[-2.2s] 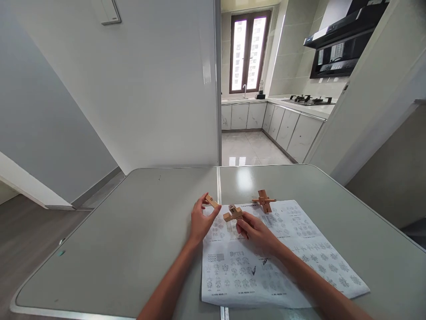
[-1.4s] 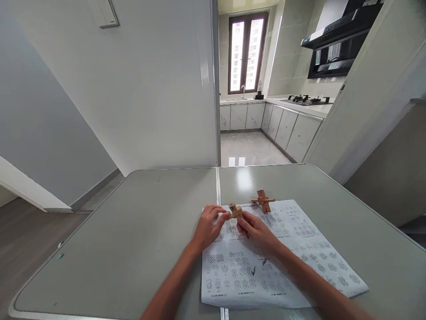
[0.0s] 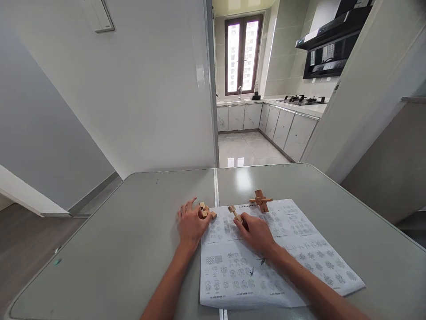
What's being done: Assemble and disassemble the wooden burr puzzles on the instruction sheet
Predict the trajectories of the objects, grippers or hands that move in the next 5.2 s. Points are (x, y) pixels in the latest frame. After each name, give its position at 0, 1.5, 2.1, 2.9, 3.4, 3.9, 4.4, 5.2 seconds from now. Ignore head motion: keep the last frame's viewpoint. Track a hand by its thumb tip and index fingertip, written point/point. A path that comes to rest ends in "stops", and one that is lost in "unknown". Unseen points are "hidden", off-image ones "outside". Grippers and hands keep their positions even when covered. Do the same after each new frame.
light notched wooden puzzle piece: (203, 211) (222, 223) (210, 214) (199, 217) stops
light notched wooden puzzle piece: (208, 214) (224, 219) (215, 217) (203, 214) stops
light notched wooden puzzle piece: (235, 213) (227, 216) hidden hidden (208, 208) stops
dark notched wooden puzzle piece: (262, 202) (262, 202) (262, 202) (259, 198) (245, 203) (224, 218) (223, 222) (228, 225)
dark slotted wooden puzzle piece: (262, 202) (262, 202) (262, 202) (259, 198) (245, 203) (224, 218) (224, 223) (230, 226)
dark notched wooden puzzle piece: (262, 201) (262, 201) (262, 201) (261, 199) (245, 204) (226, 219) (228, 220) (231, 223)
left hand: (206, 213)/(201, 220) (231, 236)/(231, 211) (214, 215)/(212, 209) (227, 223)/(227, 210) (232, 228)/(228, 209) (231, 231)/(225, 206) (240, 240)/(226, 207) (238, 244)/(228, 209)
right hand: (235, 220)/(243, 228) (234, 227)/(229, 227) (234, 226)/(228, 226) (256, 197)/(251, 200) (238, 212)/(236, 218) (231, 227)/(228, 231) (230, 227)/(228, 231) (239, 212)/(242, 227)

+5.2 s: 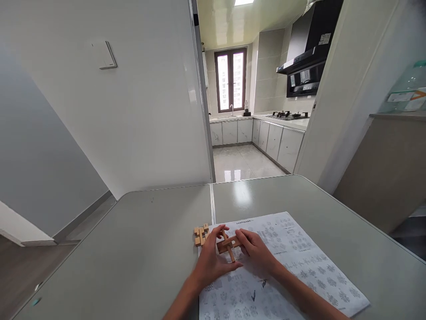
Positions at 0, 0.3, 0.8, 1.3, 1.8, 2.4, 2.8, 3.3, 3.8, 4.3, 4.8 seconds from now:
dark slotted wooden puzzle piece: (229, 246) (229, 245) (233, 228) (238, 221) (233, 228) (229, 243) (230, 242) (228, 243) (224, 240) (227, 251) (233, 248)
dark notched wooden puzzle piece: (230, 243) (229, 242) (235, 229) (240, 222) (234, 228) (230, 242) (232, 240) (238, 237) (242, 223) (238, 224) (235, 231)
left hand: (239, 267)/(226, 228) (240, 263)/(228, 229) (236, 251)/(236, 249) (229, 243)/(229, 239) (229, 247)/(225, 228) (237, 259)/(222, 224) (237, 257)/(225, 226) (235, 257)/(224, 225) (232, 254)/(222, 223) (238, 262)/(230, 245) (234, 253)/(229, 246)
right hand: (237, 231)/(242, 246) (238, 229)/(243, 245) (245, 222)/(248, 238) (249, 218)/(253, 233) (245, 222)/(248, 237) (239, 229)/(246, 243) (239, 227)/(248, 240) (243, 224)/(251, 237) (250, 216)/(257, 230) (248, 218)/(253, 233) (243, 222)/(249, 236)

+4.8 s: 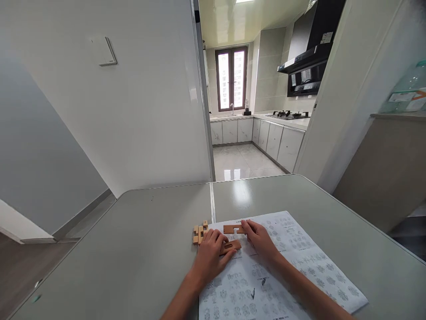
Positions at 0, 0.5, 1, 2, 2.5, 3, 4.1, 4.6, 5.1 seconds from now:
light notched wooden puzzle piece: (196, 236) (196, 236) (196, 236) (196, 236) (196, 236) (200, 237) (203, 232) (196, 228) (185, 230)
light notched wooden puzzle piece: (200, 233) (200, 233) (200, 233) (200, 233) (200, 233) (202, 234) (204, 230) (196, 226) (185, 228)
light notched wooden puzzle piece: (205, 227) (205, 227) (205, 227) (205, 227) (205, 227) (205, 227) (204, 227) (194, 227) (183, 226)
dark notched wooden puzzle piece: (228, 246) (227, 247) (227, 247) (227, 248) (219, 252) stops
dark slotted wooden puzzle piece: (232, 246) (230, 247) (229, 245) (228, 247) (221, 250) stops
dark notched wooden puzzle piece: (234, 229) (230, 238) (230, 243) (228, 245) (220, 249) stops
left hand: (234, 251)/(229, 245) (232, 251)/(226, 238) (233, 252)/(229, 239) (235, 253)/(229, 239) (181, 217)/(182, 220) (197, 219)/(194, 219) (211, 231)/(206, 224) (202, 222)/(200, 226) (179, 219)/(189, 221)
right hand: (243, 221)/(249, 235) (238, 228)/(246, 241) (235, 233)/(237, 242) (236, 236)/(232, 240) (237, 236)/(234, 240) (237, 237)/(234, 243) stops

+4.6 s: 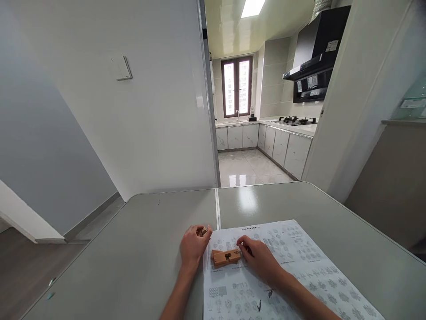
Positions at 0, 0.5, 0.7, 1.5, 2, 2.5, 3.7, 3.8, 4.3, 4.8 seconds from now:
light notched wooden puzzle piece: (202, 233) (192, 235) (196, 242) (209, 254) (227, 265) (238, 254) (240, 248) (240, 250) (238, 257) (237, 257)
light notched wooden puzzle piece: (202, 231) (191, 232) (194, 236) (207, 248) hidden hidden (240, 242) (240, 244) (236, 249) (232, 244)
light notched wooden puzzle piece: (201, 231) (190, 229) (192, 231) (204, 242) hidden hidden (241, 237) (240, 238) (242, 238) (244, 238)
dark notched wooden puzzle piece: (225, 260) (225, 260) (225, 260) (225, 260) (227, 260) (228, 261) (219, 239) (219, 239) hidden hidden
dark slotted wooden puzzle piece: (226, 258) (226, 258) (226, 258) (226, 258) (227, 258) (228, 258) (220, 237) (220, 237) hidden hidden
dark notched wooden puzzle piece: (226, 256) (226, 256) (226, 256) (226, 256) (227, 256) (229, 257) (220, 236) (220, 236) hidden hidden
left hand: (208, 227)/(206, 232) (185, 223)/(195, 226) (187, 226)/(197, 227) (198, 227)/(213, 238) (222, 243)/(236, 256) (224, 246)/(237, 240) (224, 243)/(220, 234) (225, 245)/(221, 234) (229, 248)/(234, 243) (231, 245)/(233, 242)
right hand: (242, 245)/(239, 250) (241, 245)/(238, 251) (241, 245)/(239, 251) (237, 259)/(238, 236) (236, 266)/(226, 253) (238, 260)/(235, 250) (245, 253)/(240, 241) (245, 255)/(239, 241) (242, 262)/(232, 249) (237, 259)/(227, 243)

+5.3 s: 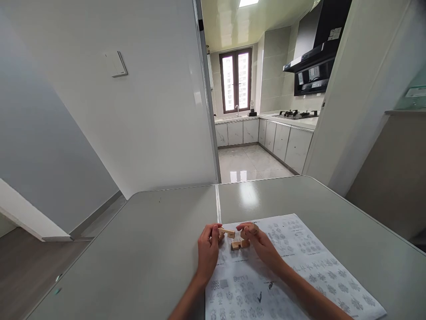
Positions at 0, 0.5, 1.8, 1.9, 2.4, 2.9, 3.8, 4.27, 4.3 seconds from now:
light notched wooden puzzle piece: (227, 233) (230, 239) (223, 222) (223, 222) (231, 227) (233, 227) stops
light notched wooden puzzle piece: (246, 233) (245, 237) (239, 230) (242, 234) (244, 228) (243, 219) (234, 232) stops
left hand: (216, 226)/(222, 230) (224, 232)/(229, 237) (221, 227)/(227, 226) (222, 227)/(227, 226) (228, 230)/(231, 227) (231, 233)/(234, 228) (235, 237)/(235, 238) stops
right hand: (247, 228)/(237, 232) (245, 231)/(228, 230) (247, 226)/(238, 225) (250, 223)/(239, 230) (249, 224)/(242, 220) (251, 223)/(243, 219) (241, 235)/(236, 235) (241, 236)/(238, 238) (241, 236)/(239, 238)

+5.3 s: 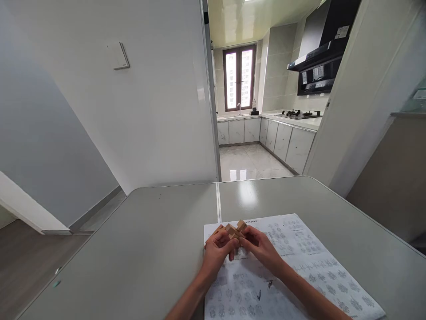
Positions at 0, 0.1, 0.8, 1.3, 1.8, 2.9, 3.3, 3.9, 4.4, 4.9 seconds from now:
light notched wooden puzzle piece: (233, 231) (233, 231) (234, 234) (237, 236) (238, 241) (230, 226) (231, 230) (234, 232) (234, 232) (233, 239)
light notched wooden puzzle piece: (240, 228) (245, 232) (240, 238) (243, 243) (244, 245) (236, 231) (237, 239) (237, 241) (239, 241) (240, 245)
left hand: (238, 239)/(237, 242) (237, 236)/(239, 240) (233, 231)/(235, 242) (237, 235)/(238, 248) (239, 237)/(240, 253) (225, 225)/(230, 234) (230, 229)/(230, 227) (232, 231)/(233, 229) (235, 237)/(233, 225) (237, 243)/(239, 229)
right hand: (239, 238)/(241, 241) (237, 240)/(237, 242) (239, 239)/(251, 250) (243, 232)/(251, 246) (243, 234)/(252, 247) (242, 231)/(244, 237) (243, 231)/(242, 236) (243, 241)/(245, 240) (242, 241)/(242, 241) (243, 242)/(241, 241)

